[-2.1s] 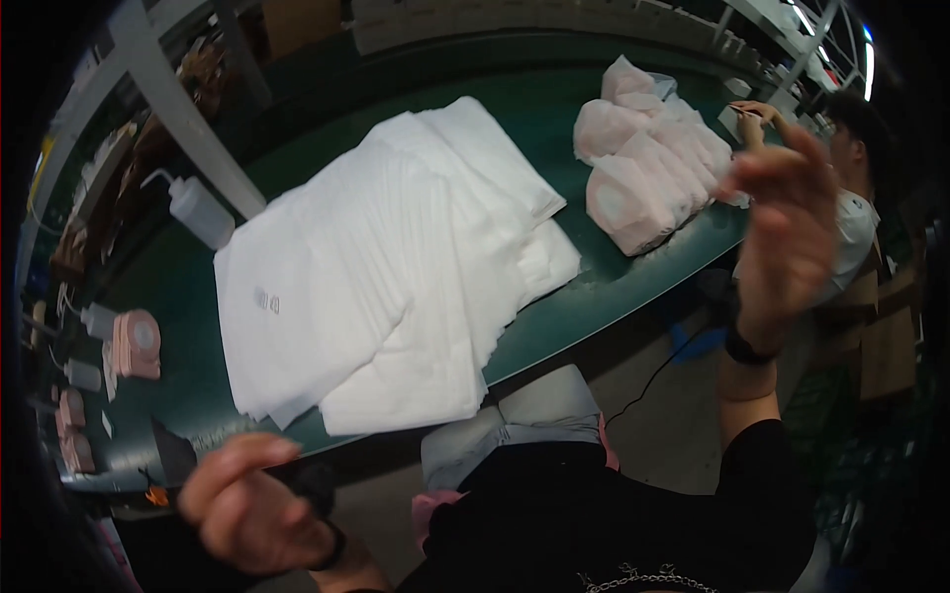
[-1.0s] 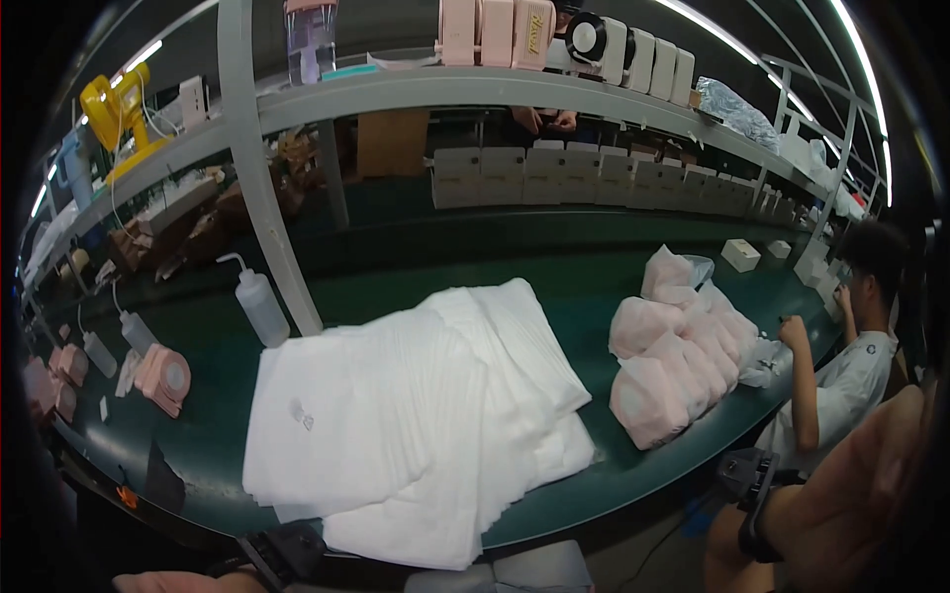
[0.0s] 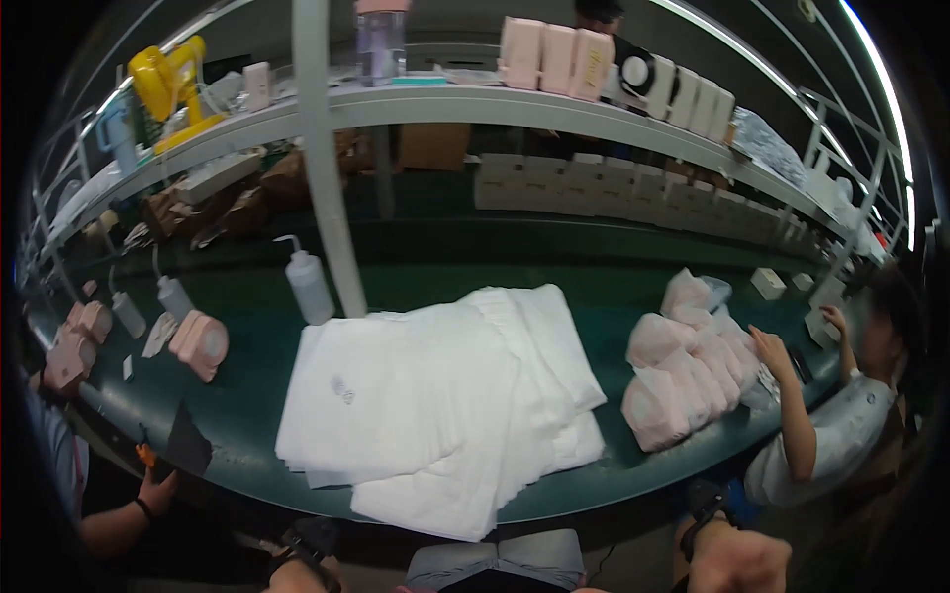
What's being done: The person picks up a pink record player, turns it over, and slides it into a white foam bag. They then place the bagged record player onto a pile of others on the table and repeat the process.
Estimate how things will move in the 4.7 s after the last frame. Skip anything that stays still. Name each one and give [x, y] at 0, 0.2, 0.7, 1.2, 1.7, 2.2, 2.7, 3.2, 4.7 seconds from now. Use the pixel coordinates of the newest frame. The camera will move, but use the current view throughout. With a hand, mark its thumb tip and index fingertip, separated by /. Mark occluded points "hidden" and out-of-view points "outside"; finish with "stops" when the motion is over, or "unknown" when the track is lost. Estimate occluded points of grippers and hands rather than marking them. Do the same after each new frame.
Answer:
pink record player: [205, 347] [205, 347] [203, 327] [227, 327] [273, 372] [493, 452] [524, 470] [481, 464] [592, 489]
right hand: outside [617, 491]/[622, 485] [582, 459]/[583, 457] [587, 452]/[590, 448] [592, 465]/[592, 463] [555, 491]/[569, 453] [558, 499]/[578, 454] [667, 447]/[664, 435] [636, 522]/[590, 486]

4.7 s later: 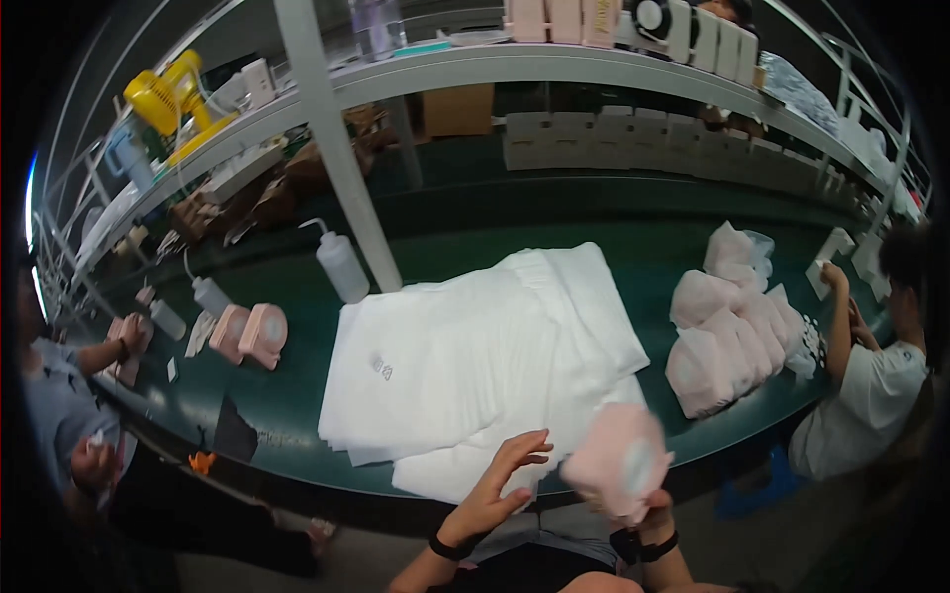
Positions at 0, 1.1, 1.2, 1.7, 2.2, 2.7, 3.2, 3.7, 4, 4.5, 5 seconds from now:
pink record player: [617, 461] [643, 456] [615, 460] [606, 434] [598, 483] [581, 483] [543, 471] [497, 481] [518, 504] [548, 499] [585, 535]
white foam bag: [411, 374] [431, 384] [447, 387] [467, 431] [497, 433] [487, 462] [528, 462] [491, 471] [506, 484] [551, 493] [568, 555]
left hand: [533, 487]/[536, 441] [442, 431]/[443, 429] [489, 430]/[490, 434] [499, 426]/[516, 418] [545, 420]/[549, 428] [566, 489]/[566, 481] [594, 520]/[604, 510] [461, 469]/[451, 461] [560, 539]/[565, 513] [528, 477]/[539, 469] [552, 541]/[593, 501]
right hand: [659, 500]/[613, 461] [662, 494]/[651, 446] [637, 498]/[614, 457] [626, 471]/[614, 433] [641, 489]/[607, 487] [590, 503]/[593, 478] [566, 502]/[570, 479] [537, 513]/[538, 493] [525, 503]/[529, 490] [616, 422]/[614, 433] [580, 510]/[573, 500]

